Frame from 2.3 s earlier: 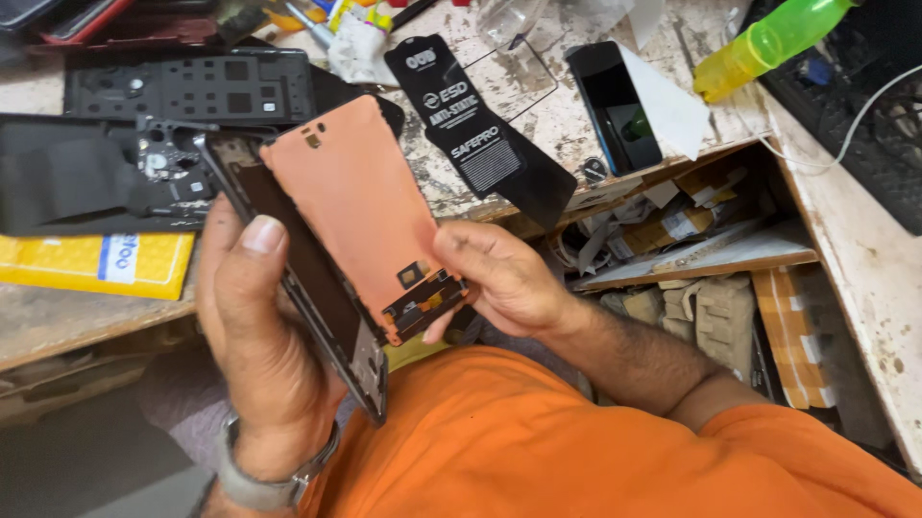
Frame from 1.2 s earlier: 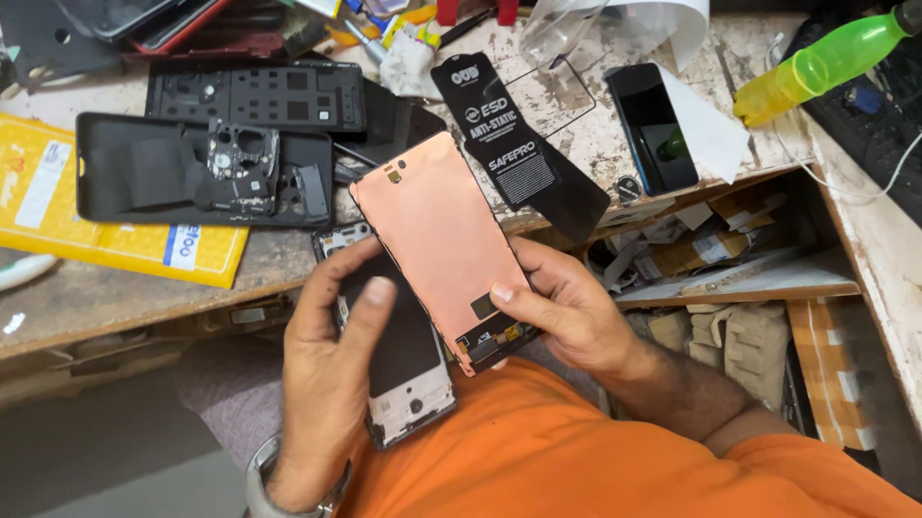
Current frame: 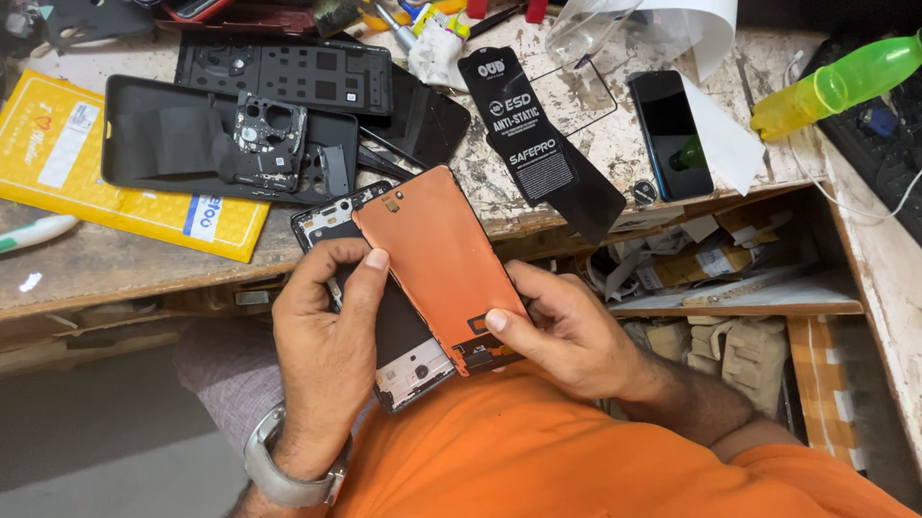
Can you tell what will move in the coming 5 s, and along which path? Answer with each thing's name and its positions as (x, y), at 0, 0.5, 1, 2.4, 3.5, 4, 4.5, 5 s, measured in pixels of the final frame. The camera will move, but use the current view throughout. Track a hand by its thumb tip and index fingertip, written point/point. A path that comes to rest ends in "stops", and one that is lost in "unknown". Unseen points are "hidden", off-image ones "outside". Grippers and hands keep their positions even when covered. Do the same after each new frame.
phone display panel with copper-coloured back: (441, 269) (442, 276) (443, 294) (538, 268) (439, 195) (433, 206) (411, 205) (411, 209)
open phone chassis with battery and circuit board: (382, 299) (361, 293) (334, 281) (384, 200) (351, 225) (350, 227) (341, 236) (355, 235)
left hand: (378, 260)/(385, 261) (366, 253)/(359, 238) (341, 246)/(336, 242) (368, 162)/(303, 68) (232, 171)/(333, 116) (250, 167)/(339, 120) (245, 169)/(358, 127) (270, 152)/(388, 134)
right hand: (492, 317)/(475, 307) (496, 317)/(483, 314) (495, 333)/(490, 330) (598, 302)/(536, 249) (488, 282)/(504, 204) (469, 282)/(473, 210) (458, 286)/(462, 215) (456, 277)/(461, 202)

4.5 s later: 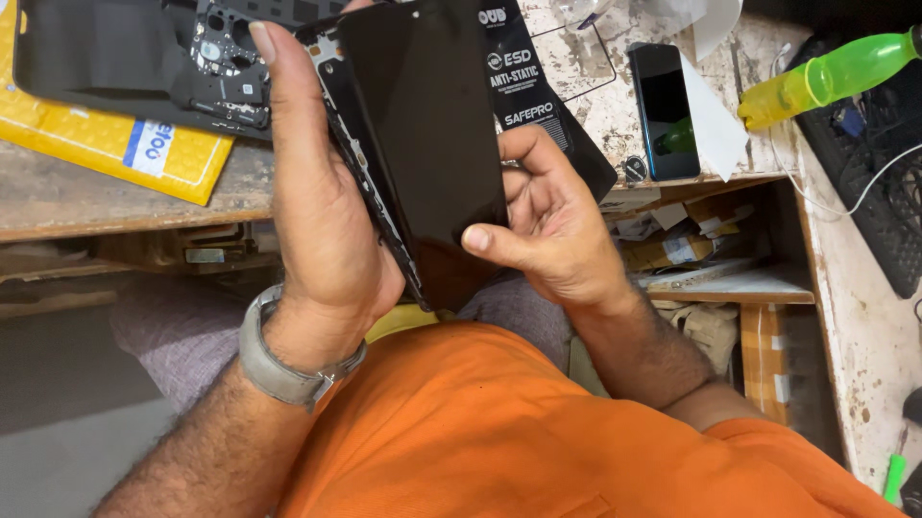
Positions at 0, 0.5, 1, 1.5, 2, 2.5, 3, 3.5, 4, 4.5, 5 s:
phone display panel with copper-coloured back: (428, 141) (426, 147) (425, 139) (423, 148) (425, 155) (408, 155) (397, 144) hidden hidden hidden hidden
open phone chassis with battery and circuit board: (360, 158) (374, 161) (379, 170) hidden hidden hidden hidden (385, 130) (353, 129) (351, 142) (281, 155)
left hand: (257, 59)/(389, 31) (286, 45)/(421, 46) (284, 36)/(413, 28) (274, 60)/(407, 31) (269, 64)/(417, 43) (252, 77)/(415, 45) (268, 57)/(327, 15) (298, 90)/(431, 53) (340, 180)/(396, 74) (335, 179)/(390, 90) (234, 155)/(334, 83)
right hand: (473, 234)/(481, 158) (469, 226)/(479, 145) (466, 224)/(487, 111) (468, 230)/(493, 125) (469, 232)/(487, 130) (448, 237)/(481, 145) (444, 299)/(446, 177) (540, 194)/(455, 200) (496, 226)/(467, 224) (475, 226)/(456, 220) (446, 228)/(432, 232)

